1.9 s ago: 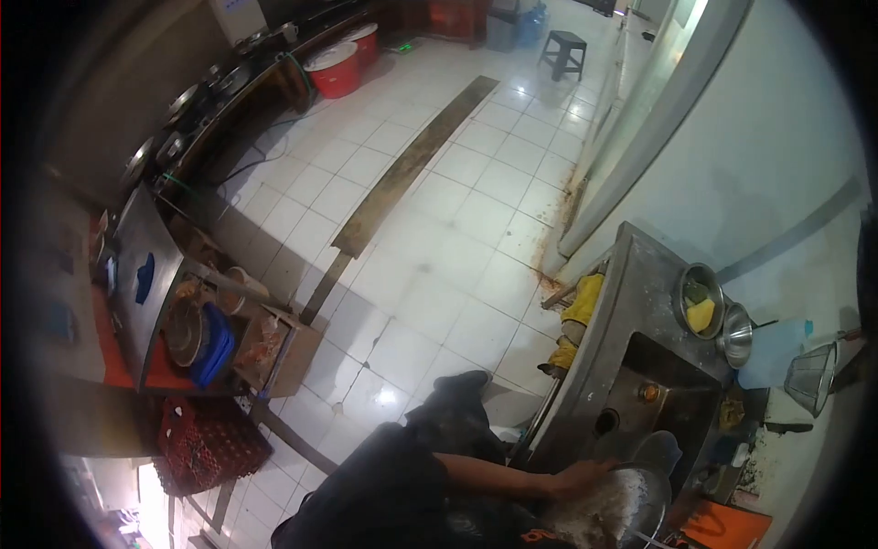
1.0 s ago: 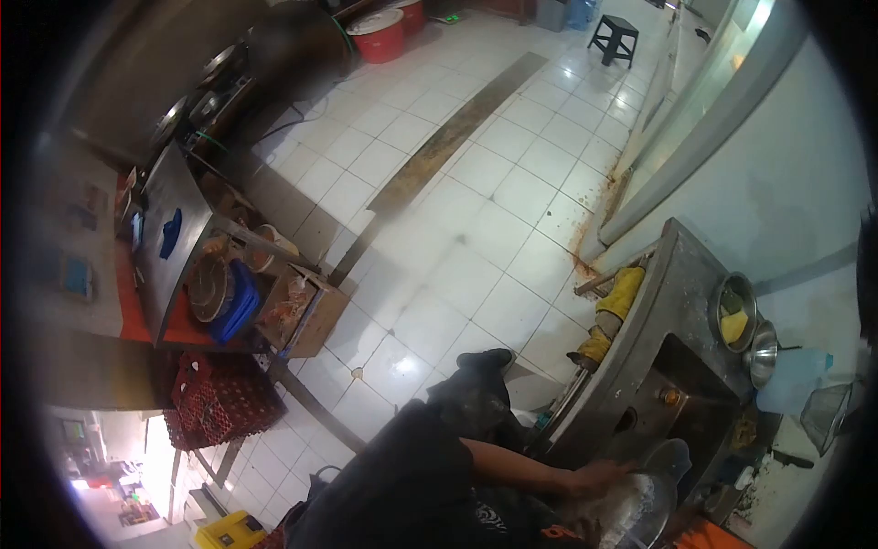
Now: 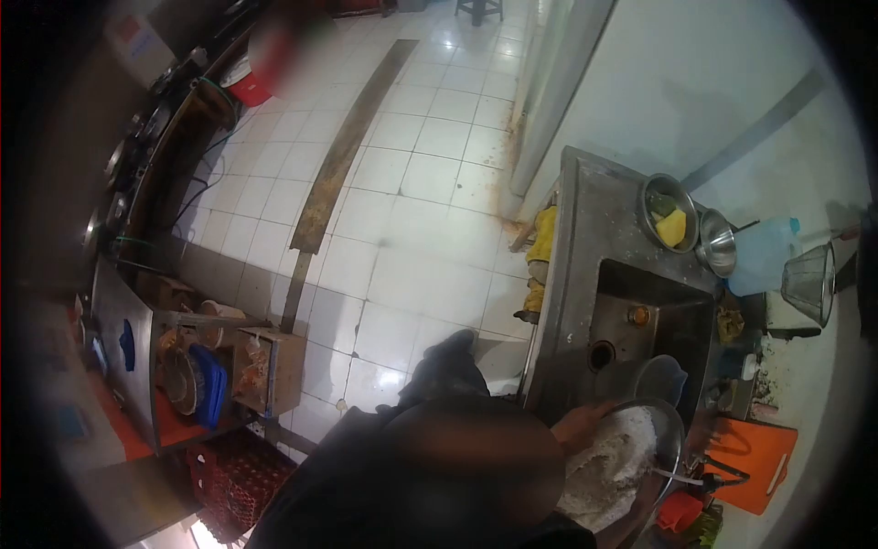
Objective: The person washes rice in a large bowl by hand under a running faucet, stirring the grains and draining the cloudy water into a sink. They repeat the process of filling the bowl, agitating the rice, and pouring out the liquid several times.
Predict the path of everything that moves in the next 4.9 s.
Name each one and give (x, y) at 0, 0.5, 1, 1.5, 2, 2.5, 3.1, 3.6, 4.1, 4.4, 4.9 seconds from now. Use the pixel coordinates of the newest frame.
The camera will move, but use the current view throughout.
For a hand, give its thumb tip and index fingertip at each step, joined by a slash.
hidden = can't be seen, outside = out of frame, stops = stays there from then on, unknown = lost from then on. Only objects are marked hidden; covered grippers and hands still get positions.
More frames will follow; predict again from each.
right hand: (655, 465)/(661, 452) (617, 448)/(616, 440) (581, 470)/(613, 453) (608, 501)/(633, 497) (651, 445)/(642, 451) (566, 484)/(599, 471) (600, 472)/(634, 456) (598, 443)/(620, 431) (641, 481)/(646, 471) (625, 433)/(629, 435) (643, 487)/(653, 477)

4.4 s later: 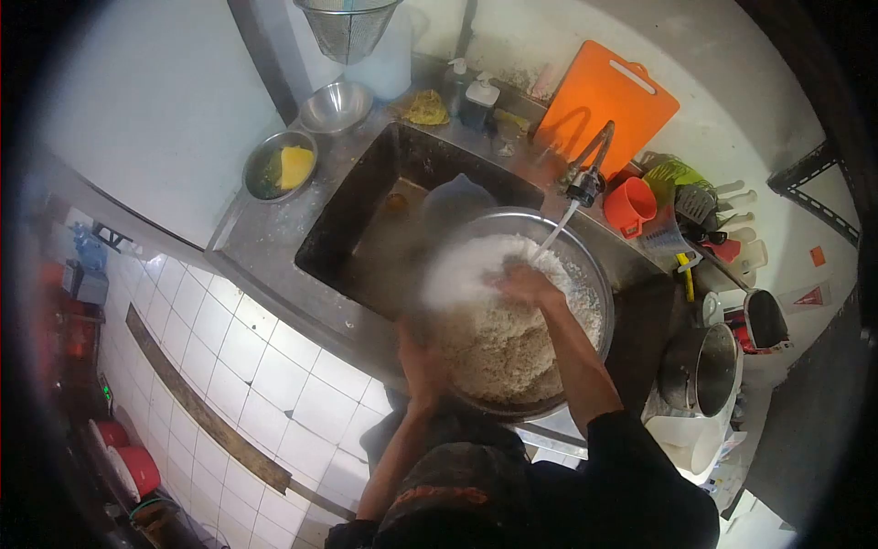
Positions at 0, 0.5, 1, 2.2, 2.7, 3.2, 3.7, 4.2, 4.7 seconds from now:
right hand: (486, 276)/(499, 262) (553, 276)/(551, 255) (469, 292)/(479, 284) (499, 327)/(503, 294) (511, 327)/(513, 297) (565, 348)/(589, 329) (525, 248)/(538, 252) (508, 338)/(509, 295) (509, 328)/(515, 297)

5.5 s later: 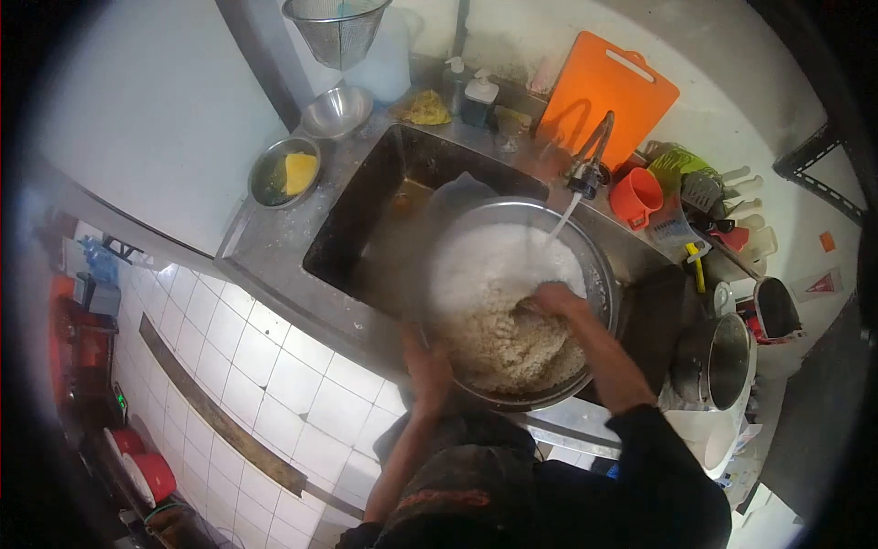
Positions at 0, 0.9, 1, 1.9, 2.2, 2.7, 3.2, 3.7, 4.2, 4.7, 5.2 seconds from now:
left hand: (433, 341)/(412, 307) (434, 333)/(413, 299) (437, 329)/(416, 293) (441, 323)/(419, 294) (440, 328)/(418, 296) (442, 327)/(425, 296) stops
right hand: (518, 312)/(523, 300) (545, 241)/(540, 230) (516, 238)/(517, 231) (487, 240)/(483, 237) (485, 291)/(484, 281) (510, 378)/(503, 332) (518, 286)/(519, 249) (534, 357)/(516, 323) (520, 272)/(529, 256) (495, 325)/(507, 300) (518, 236)/(517, 231)

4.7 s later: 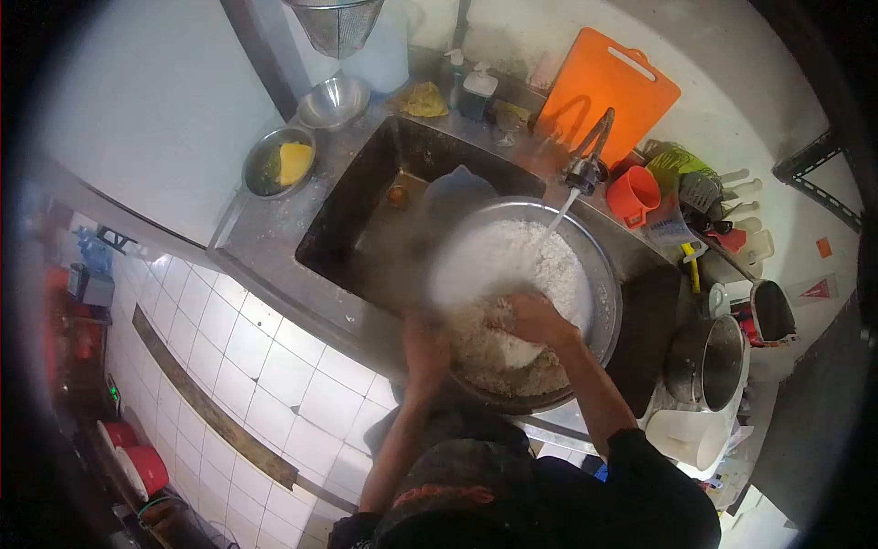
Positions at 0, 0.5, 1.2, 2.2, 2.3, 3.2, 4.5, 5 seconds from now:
right hand: (489, 320)/(501, 295) (513, 231)/(513, 225) (514, 356)/(516, 309) (512, 300)/(518, 291) (513, 299)/(522, 290) (524, 227)/(515, 226) (458, 327)/(445, 294) (519, 277)/(517, 252)

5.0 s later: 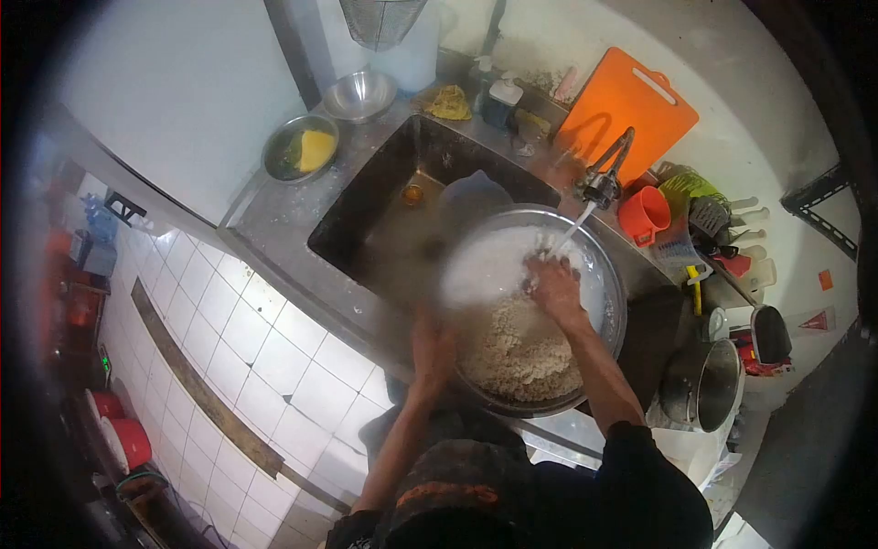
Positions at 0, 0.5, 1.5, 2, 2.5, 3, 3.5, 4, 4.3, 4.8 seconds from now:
right hand: (529, 284)/(529, 259) (520, 239)/(529, 228) (510, 307)/(519, 278) (505, 318)/(511, 294) (522, 346)/(515, 305) (532, 321)/(514, 291) (554, 253)/(562, 247) (503, 319)/(516, 293) (499, 378)/(493, 331) (524, 294)/(518, 261)

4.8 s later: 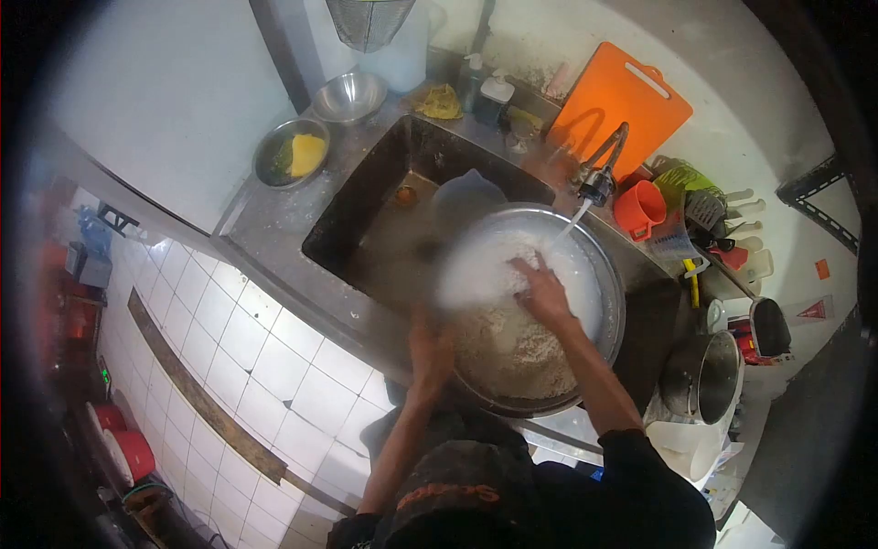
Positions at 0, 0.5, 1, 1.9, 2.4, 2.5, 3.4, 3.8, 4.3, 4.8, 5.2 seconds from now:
right hand: (522, 293)/(515, 260) (561, 305)/(572, 312) (555, 285)/(532, 296) (534, 316)/(509, 322) (579, 259)/(576, 256) (566, 246)/(565, 242) (569, 294)/(564, 276) (513, 224)/(504, 232) (503, 352)/(503, 314) (518, 320)/(523, 302) (527, 324)/(535, 320)

